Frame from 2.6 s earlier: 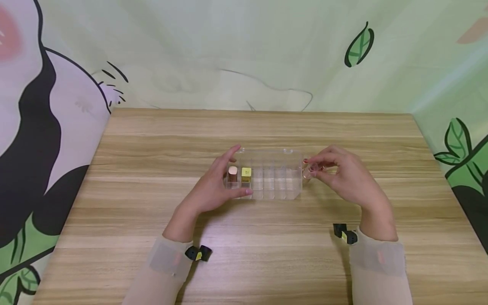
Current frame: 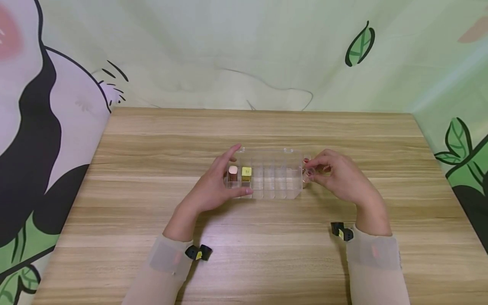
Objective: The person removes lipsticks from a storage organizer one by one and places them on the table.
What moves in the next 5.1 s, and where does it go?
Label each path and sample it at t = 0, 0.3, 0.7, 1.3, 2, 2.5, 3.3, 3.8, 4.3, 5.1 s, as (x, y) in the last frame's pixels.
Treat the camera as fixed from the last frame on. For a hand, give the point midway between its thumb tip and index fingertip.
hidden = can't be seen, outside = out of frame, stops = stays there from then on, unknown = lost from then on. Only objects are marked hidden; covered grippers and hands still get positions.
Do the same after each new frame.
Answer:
right hand: (301, 171) (301, 172) (300, 172) (300, 173) (299, 174) (301, 171) (299, 169) (296, 170) (292, 170) (287, 170)

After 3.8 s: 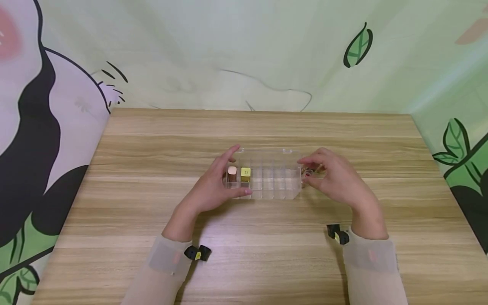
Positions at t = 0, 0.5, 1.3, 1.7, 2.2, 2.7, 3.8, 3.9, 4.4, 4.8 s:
right hand: (295, 170) (291, 171) (286, 170) (284, 169) (280, 172) (279, 172) (275, 172) (275, 172) (273, 172) (271, 172)

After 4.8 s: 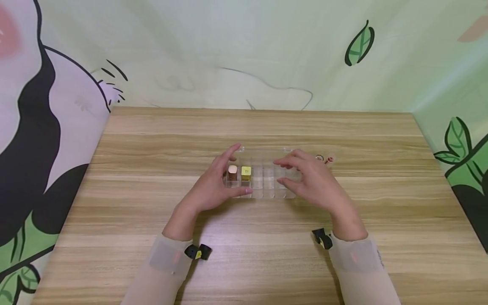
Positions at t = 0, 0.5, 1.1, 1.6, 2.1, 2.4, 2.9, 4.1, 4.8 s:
right hand: (271, 171) (269, 169) (265, 169) (263, 170) (259, 170) (257, 171) (251, 172) (242, 171) (243, 171)

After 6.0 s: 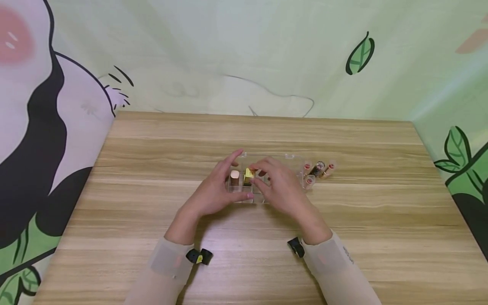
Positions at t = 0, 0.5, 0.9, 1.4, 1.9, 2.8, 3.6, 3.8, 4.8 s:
gold and black square lipstick: (249, 177) (250, 176) (250, 175) (251, 174) (253, 173) (259, 170) (269, 168) (273, 167) (283, 166)
right hand: (247, 173) (248, 172) (248, 170) (249, 169) (251, 167) (258, 164) (269, 162) (272, 161) (282, 159)

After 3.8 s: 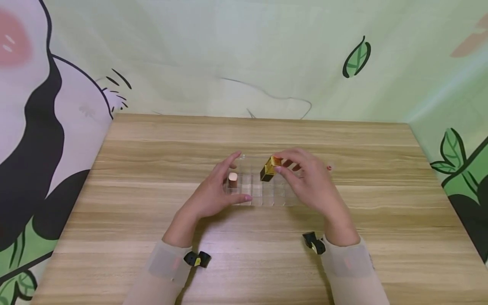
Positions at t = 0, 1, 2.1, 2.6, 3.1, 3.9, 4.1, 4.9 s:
gold and black square lipstick: (271, 169) (281, 168) (299, 167) (304, 168) (311, 168) (320, 167) (322, 167) (329, 171)
right hand: (270, 163) (280, 161) (297, 160) (302, 162) (309, 163) (317, 162) (319, 161) (324, 165)

